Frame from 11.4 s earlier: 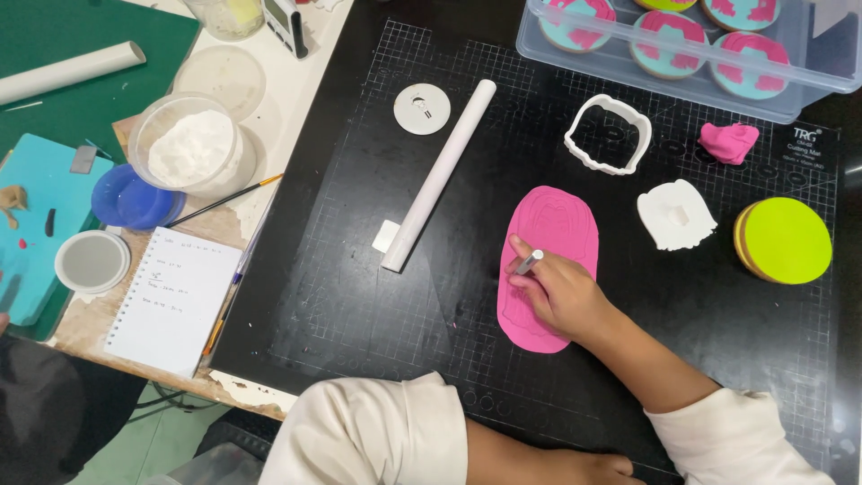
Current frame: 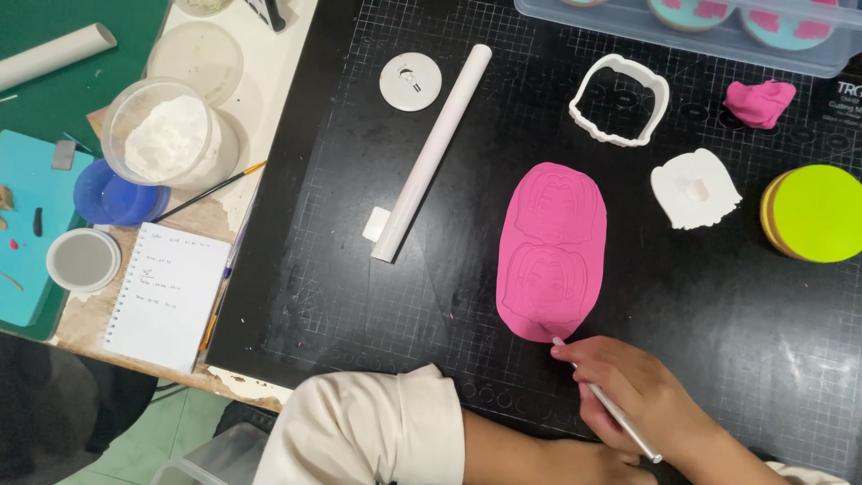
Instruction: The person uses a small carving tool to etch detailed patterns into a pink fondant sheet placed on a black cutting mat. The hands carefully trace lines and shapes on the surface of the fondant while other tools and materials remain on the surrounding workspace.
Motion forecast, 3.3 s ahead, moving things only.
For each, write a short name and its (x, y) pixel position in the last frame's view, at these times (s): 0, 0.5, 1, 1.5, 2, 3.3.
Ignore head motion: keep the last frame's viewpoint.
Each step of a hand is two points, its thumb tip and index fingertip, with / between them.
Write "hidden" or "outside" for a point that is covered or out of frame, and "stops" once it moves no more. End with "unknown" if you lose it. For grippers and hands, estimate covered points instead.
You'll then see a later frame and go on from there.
silver craft knife: (602, 396) (603, 394) (612, 387) (624, 379) (629, 378) (640, 374)
right hand: (588, 380)/(579, 379) (592, 378)/(582, 379) (600, 376)/(592, 378) (607, 373)/(597, 376) (611, 370)/(601, 371) (619, 368)/(612, 368)

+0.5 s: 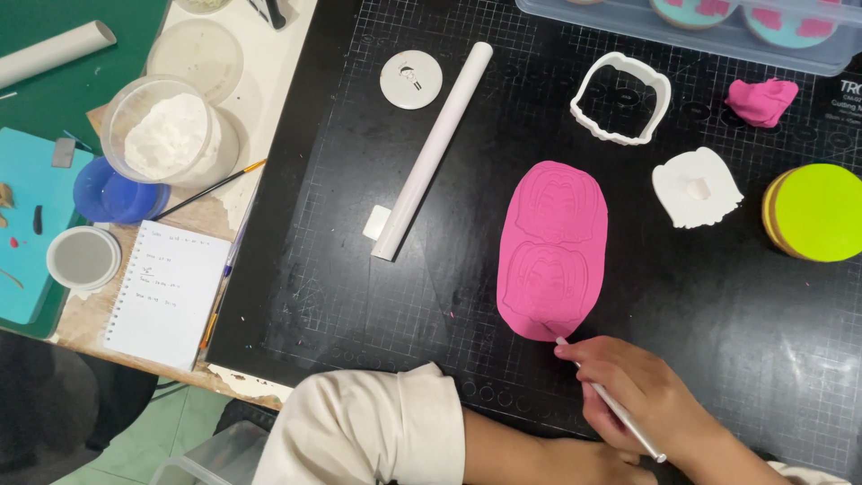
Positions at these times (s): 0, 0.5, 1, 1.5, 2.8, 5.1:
silver craft knife: (603, 393) (613, 387) (625, 379) (630, 378) (641, 374) (654, 354)
right hand: (593, 378)/(583, 378) (601, 376)/(593, 378) (608, 373)/(598, 375) (611, 370)/(602, 371) (619, 368)/(613, 368) (627, 354)/(628, 356)

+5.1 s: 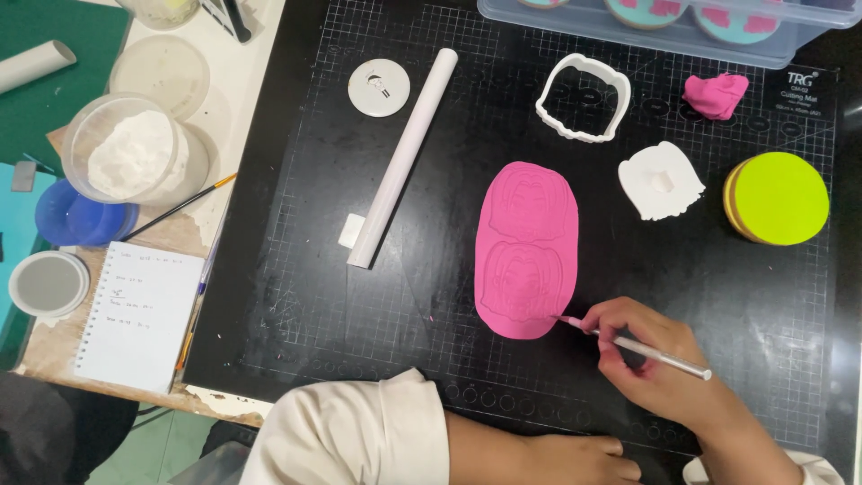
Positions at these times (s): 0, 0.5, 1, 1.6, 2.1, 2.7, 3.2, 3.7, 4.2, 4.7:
silver craft knife: (630, 345) (634, 344) (638, 343) (635, 356) (716, 240) (671, 154) (608, 136) (596, 143) (587, 143) (588, 142)
right hand: (605, 347)/(605, 348) (607, 345)/(610, 345) (610, 343)/(608, 342) (615, 350)/(611, 360) (699, 233)/(712, 225) (666, 143)/(654, 144) (567, 146)/(593, 124) (550, 156)/(572, 143) (541, 159)/(561, 145) (543, 158)/(563, 143)

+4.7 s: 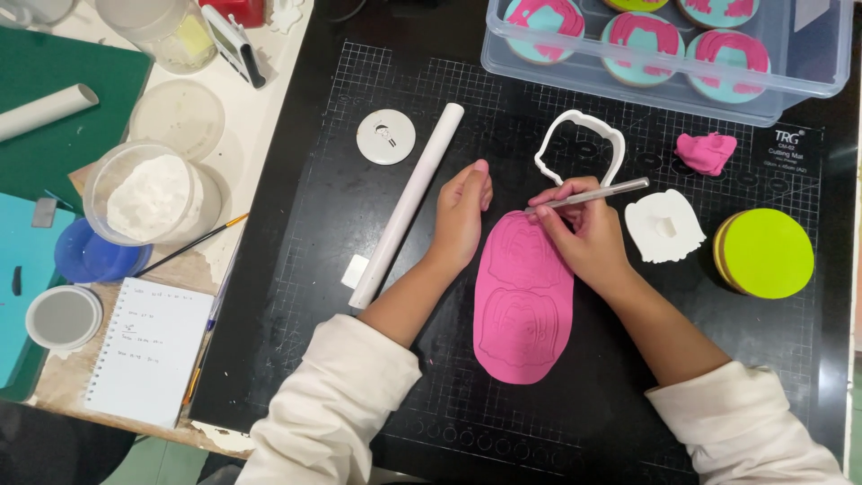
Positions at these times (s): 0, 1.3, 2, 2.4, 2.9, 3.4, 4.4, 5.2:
silver craft knife: (580, 198) (590, 199) (597, 197) (601, 197) (604, 199) (607, 204) (613, 210) (622, 210)
left hand: (482, 163)/(482, 200) (611, 473)/(599, 472) (597, 474)/(594, 467) (598, 479)/(597, 470) (597, 478)/(603, 473) (590, 479)/(599, 474) (590, 479)/(597, 475) (594, 483)/(586, 473)
right hand: (538, 210)/(557, 198) (549, 209)/(566, 201) (553, 206)/(570, 200) (557, 206)/(575, 199) (563, 207)/(581, 201) (565, 210)/(586, 203) (572, 216)/(589, 208) (585, 217)/(596, 206)

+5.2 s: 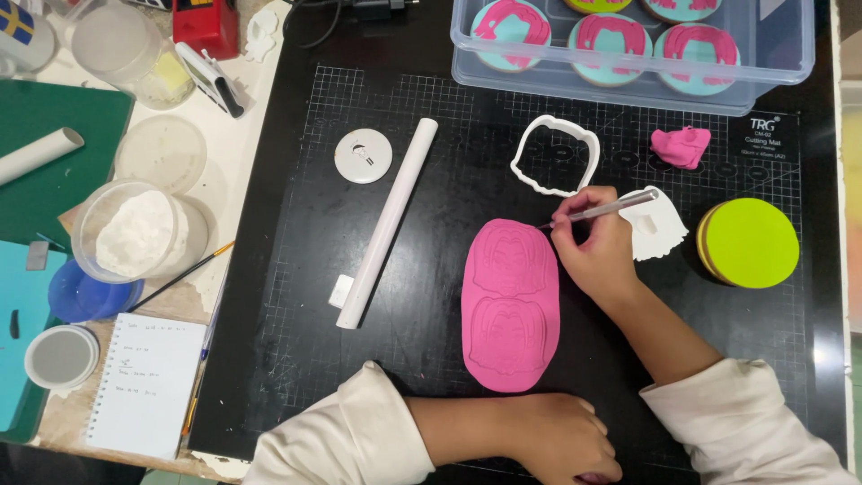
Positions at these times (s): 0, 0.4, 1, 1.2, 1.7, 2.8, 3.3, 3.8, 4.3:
silver craft knife: (598, 210) (600, 227) (607, 233) (607, 236) (607, 241) (604, 253) (603, 258) stops
right hand: (563, 220)/(571, 208) (561, 228)/(573, 223) (565, 232)/(584, 227) (565, 232)/(584, 230) (566, 235)/(585, 236) (565, 245)/(581, 239) (562, 249)/(577, 243) (563, 253)/(572, 247) (560, 256)/(570, 248)

